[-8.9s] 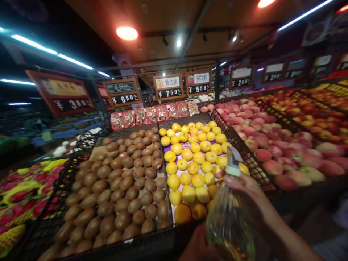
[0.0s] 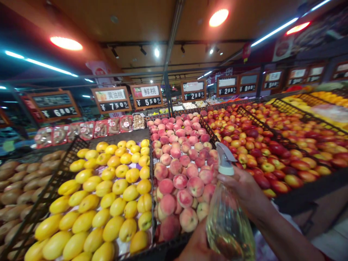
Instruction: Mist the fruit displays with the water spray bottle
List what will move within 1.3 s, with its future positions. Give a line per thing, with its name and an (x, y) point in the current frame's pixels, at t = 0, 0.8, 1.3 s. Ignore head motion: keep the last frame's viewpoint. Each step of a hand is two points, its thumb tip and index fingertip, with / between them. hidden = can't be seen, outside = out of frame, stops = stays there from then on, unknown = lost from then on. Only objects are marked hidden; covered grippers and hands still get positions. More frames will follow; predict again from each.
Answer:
clear spray bottle with gray nozzle: (228, 210) (190, 221) (193, 226)
left hand: outside/(238, 221) outside/(197, 241) (199, 251)/(207, 244)
right hand: (215, 172)/(211, 170) (167, 191)/(166, 178) (171, 195)/(171, 188)

